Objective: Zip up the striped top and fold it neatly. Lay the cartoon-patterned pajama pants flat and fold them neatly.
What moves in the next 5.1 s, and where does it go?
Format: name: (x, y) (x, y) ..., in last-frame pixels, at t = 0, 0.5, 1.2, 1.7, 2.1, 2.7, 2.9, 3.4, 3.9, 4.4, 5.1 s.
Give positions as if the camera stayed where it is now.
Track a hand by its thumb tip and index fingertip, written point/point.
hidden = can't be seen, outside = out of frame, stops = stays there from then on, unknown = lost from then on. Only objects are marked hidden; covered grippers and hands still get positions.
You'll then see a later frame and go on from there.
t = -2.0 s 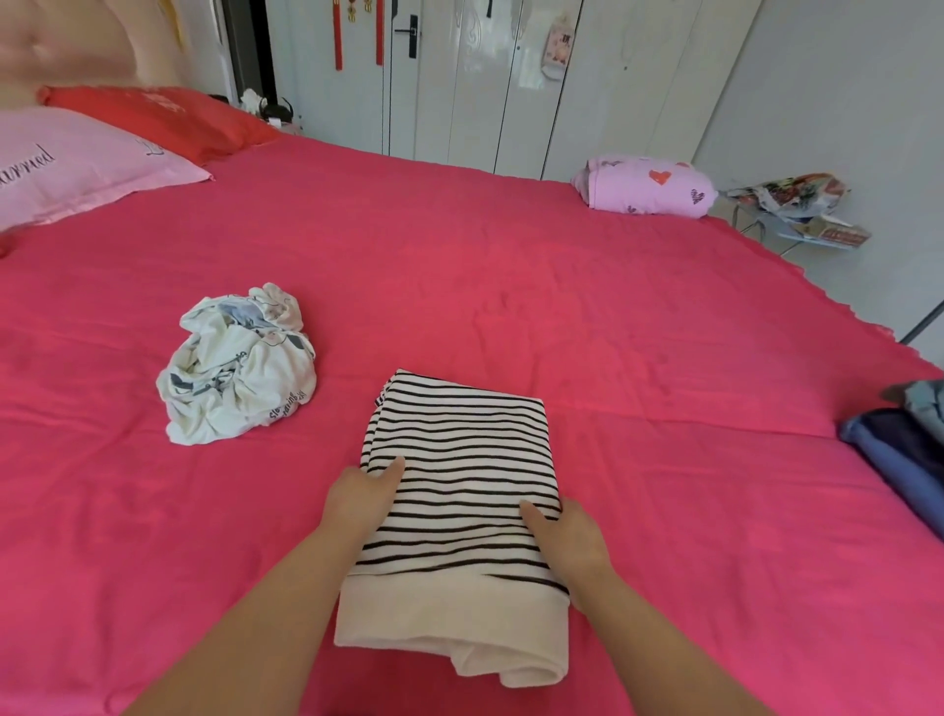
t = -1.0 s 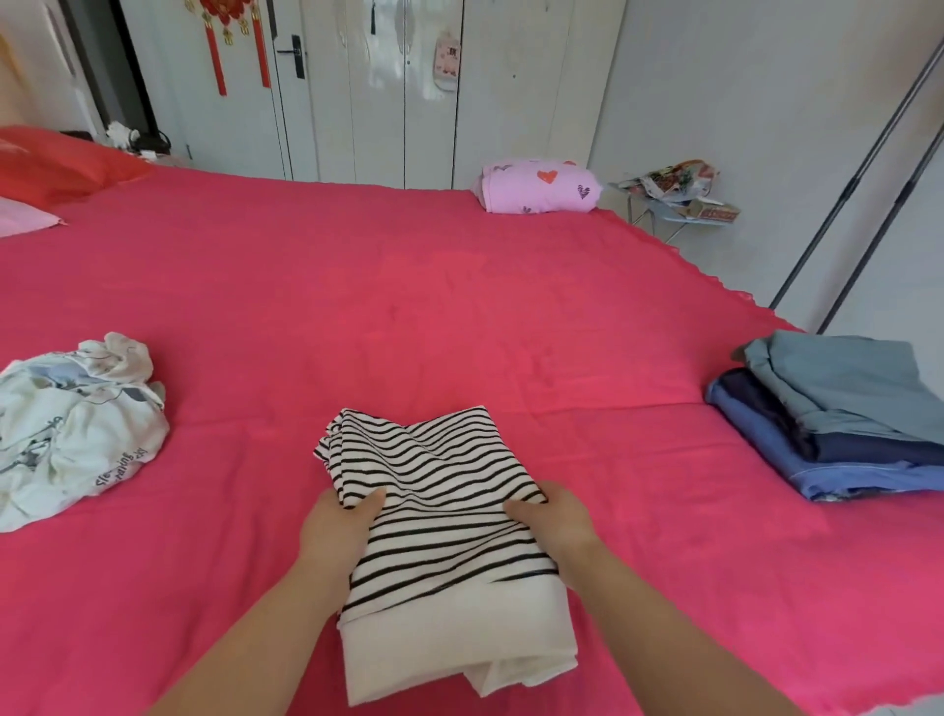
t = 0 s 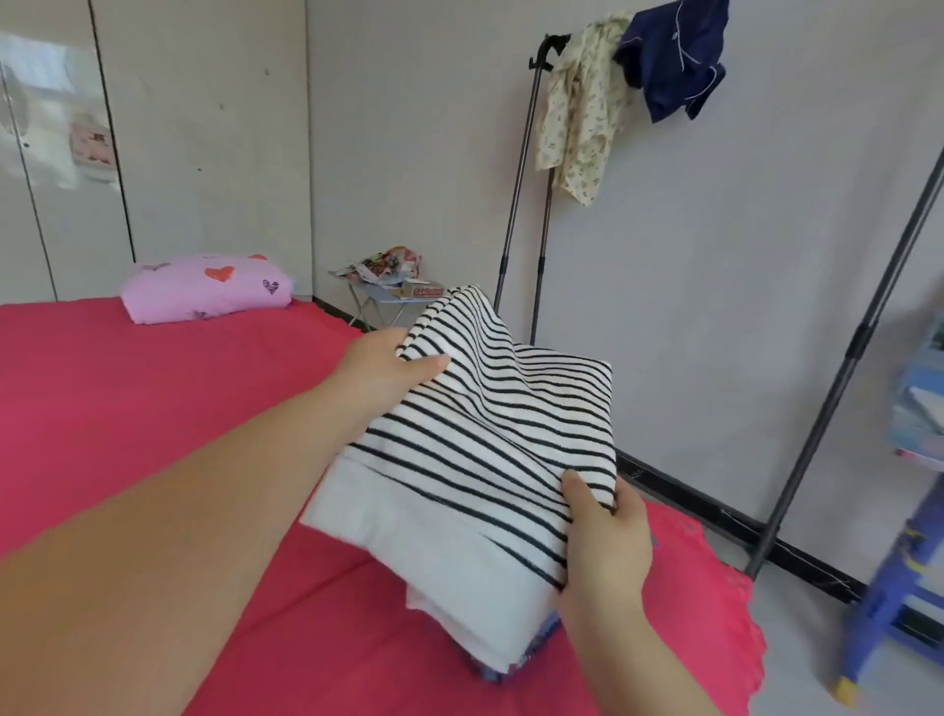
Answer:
black-and-white striped top: (487, 465) (496, 488) (501, 501) (505, 477) (441, 542) stops
left hand: (446, 354)/(437, 335) (509, 492)/(489, 443) (531, 510)/(512, 470) (427, 513)/(416, 479) outside/(95, 660) unknown
right hand: (569, 472)/(581, 466) (551, 494)/(576, 501) (537, 456)/(543, 440) (486, 488)/(495, 500) (238, 685)/(260, 627) unknown

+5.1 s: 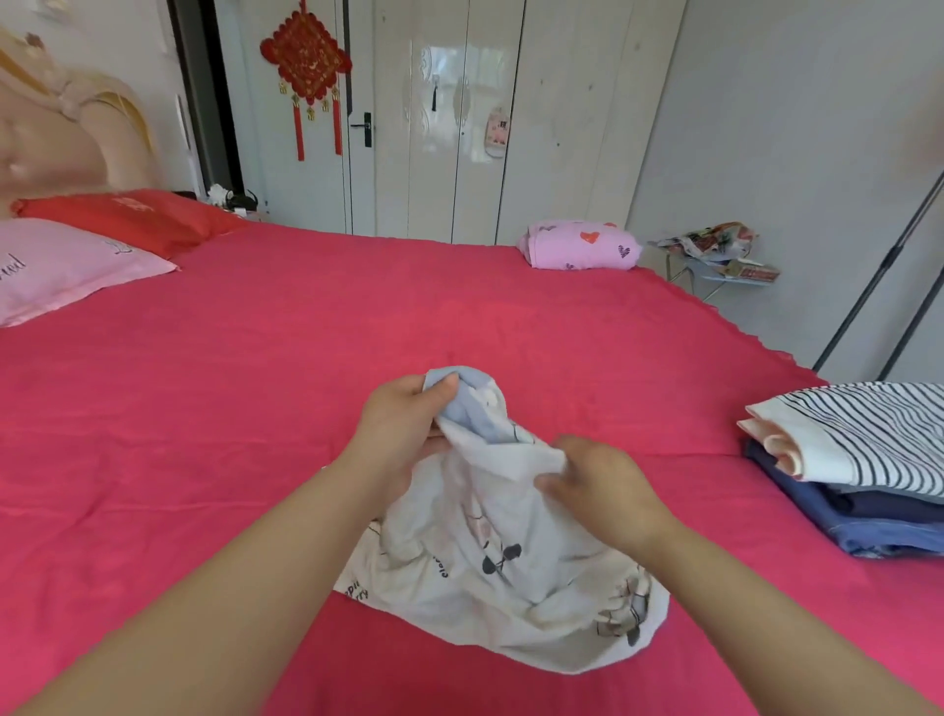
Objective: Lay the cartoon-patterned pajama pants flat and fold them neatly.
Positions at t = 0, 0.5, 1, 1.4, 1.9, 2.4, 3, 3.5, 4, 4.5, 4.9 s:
white cartoon-patterned pajama pants: (499, 539) (533, 468) (537, 472) (545, 540) (547, 532) (532, 489) (615, 310) (630, 301) (651, 314) (754, 354) (703, 386)
left hand: (456, 380)/(470, 390) (466, 283)/(446, 314) (453, 308)/(451, 340) (393, 491)/(394, 474) (371, 541)/(378, 504) (396, 388)/(386, 401) outside outside outside/(480, 13) (807, 93)/(755, 109) (592, 287)/(574, 302)
right hand: (535, 473)/(559, 477) (652, 321)/(654, 320) (667, 305)/(664, 321) (668, 438)/(673, 413) (450, 520)/(428, 506) (592, 326)/(603, 338) outside outside outside outside (718, 189)/(691, 176)

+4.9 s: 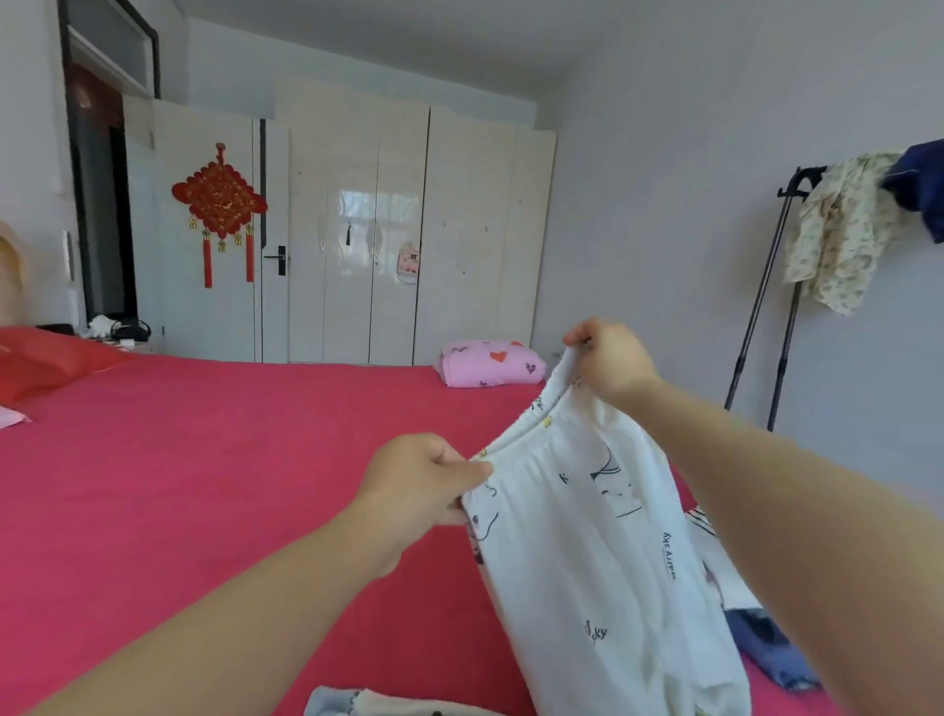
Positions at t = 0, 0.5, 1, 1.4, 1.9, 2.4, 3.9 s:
white cartoon-patterned pajama pants: (605, 568) (310, 681) (310, 712) outside outside outside outside
left hand: (486, 467)/(470, 484) (154, 689)/outside outside outside/(220, 661) outside/(265, 674) outside/(265, 669) outside/(260, 676)
right hand: (589, 353)/(566, 340) (275, 503)/(249, 491) outside (268, 675)/(247, 638) (438, 653)/(429, 620) (516, 526)/(531, 537) (654, 586)/(648, 567)

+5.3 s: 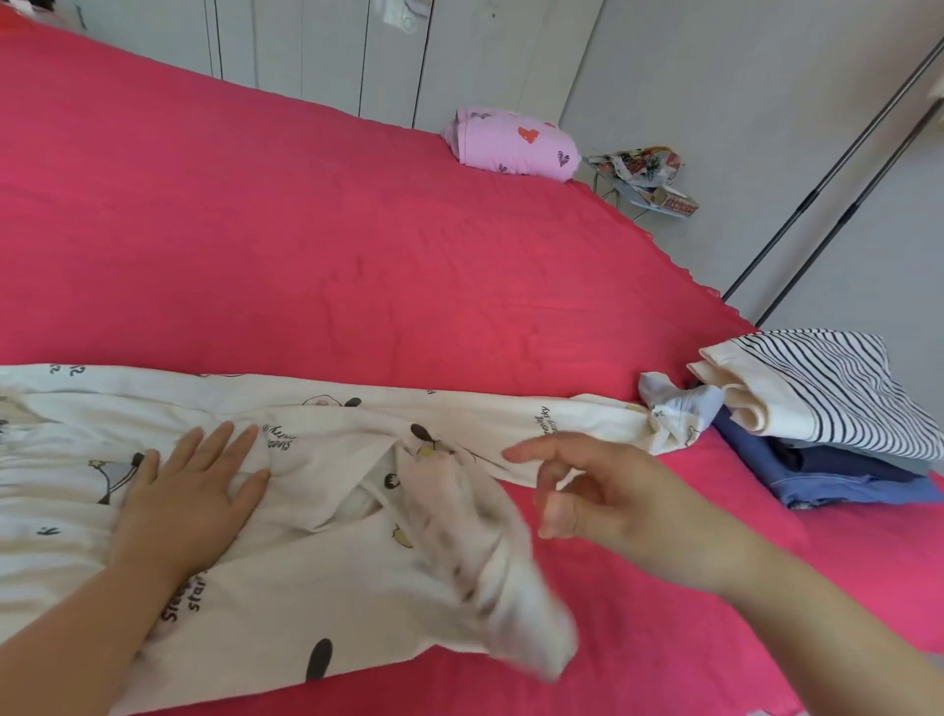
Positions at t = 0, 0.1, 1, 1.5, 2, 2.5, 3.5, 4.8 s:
white cartoon-patterned pajama pants: (332, 517) (333, 517) (375, 521) (374, 521) (386, 538) (400, 550) (351, 496) (273, 472)
left hand: (258, 460)/(247, 414) (258, 458)/(247, 414) (256, 472)/(240, 413) (261, 474)/(247, 414) outside/(82, 553) outside outside outside
right hand: (523, 493)/(506, 466) (537, 482)/(526, 490) (737, 454)/(757, 461) (481, 530)/(473, 483) (438, 684)/(439, 608) (563, 650)/(500, 620) (524, 368)/(540, 386) (229, 539)/(232, 457)

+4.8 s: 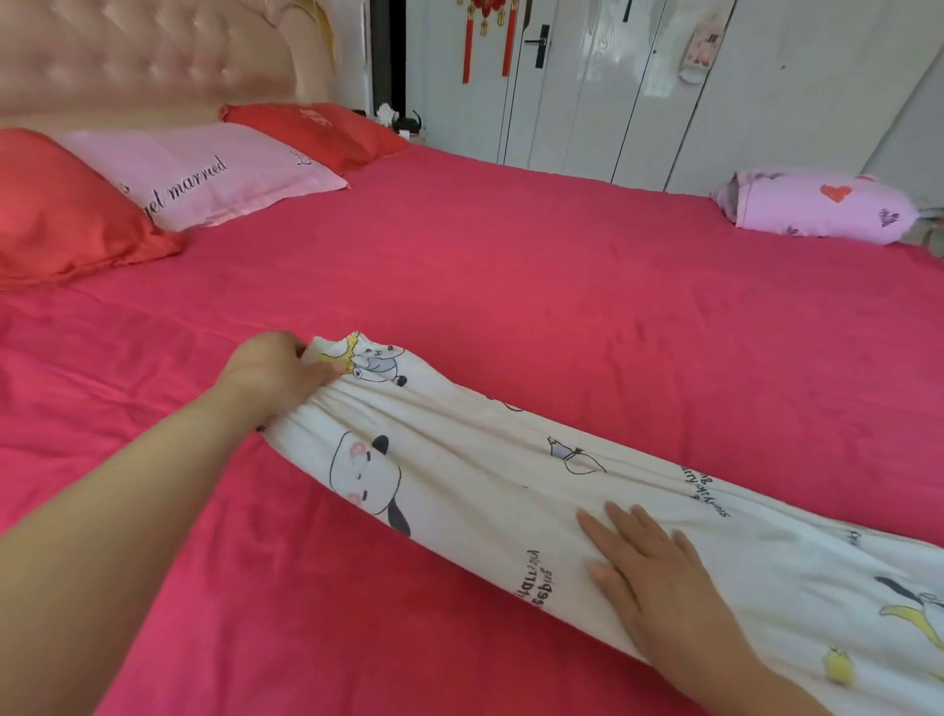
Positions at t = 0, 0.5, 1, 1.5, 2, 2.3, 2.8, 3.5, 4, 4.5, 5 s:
white cartoon-patterned pajama pants: (634, 524) (565, 524) (584, 544) (571, 540) (586, 545) (573, 537) (605, 541) (726, 576) (733, 583) (562, 538) (513, 550)
left hand: (341, 360)/(301, 384) (445, 457)/(456, 435) (436, 420)/(440, 418) (456, 429)/(464, 394) (382, 501)/(371, 460) (278, 469)/(216, 455) (312, 406)/(316, 399) (600, 499)/(604, 466) (510, 471)/(490, 461) (324, 399)/(338, 358) (508, 507)/(491, 458)
right hand: (626, 577)/(584, 497) (556, 554)/(527, 480) (637, 476)/(628, 455) (623, 489)/(619, 459) (622, 555)/(613, 507) (563, 607)/(541, 521) (529, 574)/(525, 504) (683, 546)/(667, 521) (648, 564)/(624, 501) (472, 532)/(477, 470) (569, 555)/(559, 519)

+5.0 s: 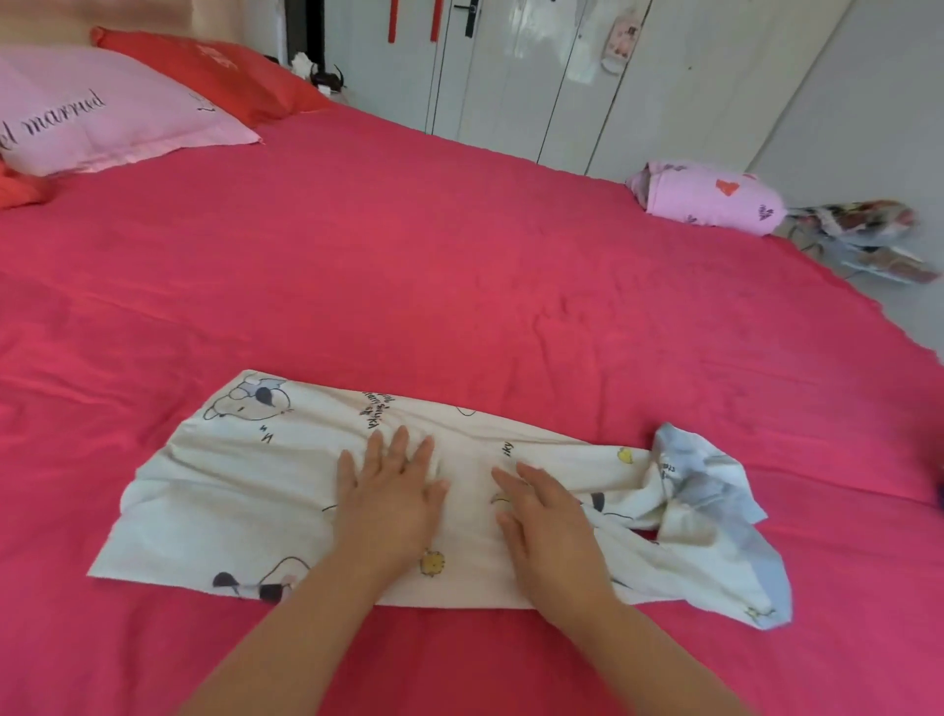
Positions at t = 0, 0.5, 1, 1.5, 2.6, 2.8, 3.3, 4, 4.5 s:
white cartoon-patterned pajama pants: (450, 509) (463, 501) (462, 501) (472, 503) (460, 503) (477, 508) (520, 471) (480, 489) (502, 507)
left hand: (445, 468)/(428, 424) (451, 471)/(434, 428) (448, 474)/(434, 426) (445, 473)/(430, 428) (448, 468)/(425, 424) (477, 437)/(475, 413) (468, 375)/(465, 389) (486, 427)/(479, 388) (535, 497)/(523, 445)
right hand: (503, 508)/(493, 477) (734, 534)/(737, 511) (686, 476)/(700, 462) (772, 594)/(769, 581) (796, 576)/(821, 609) (853, 530)/(862, 536) (868, 422)/(865, 421) (761, 503)/(770, 548) (832, 534)/(859, 556)

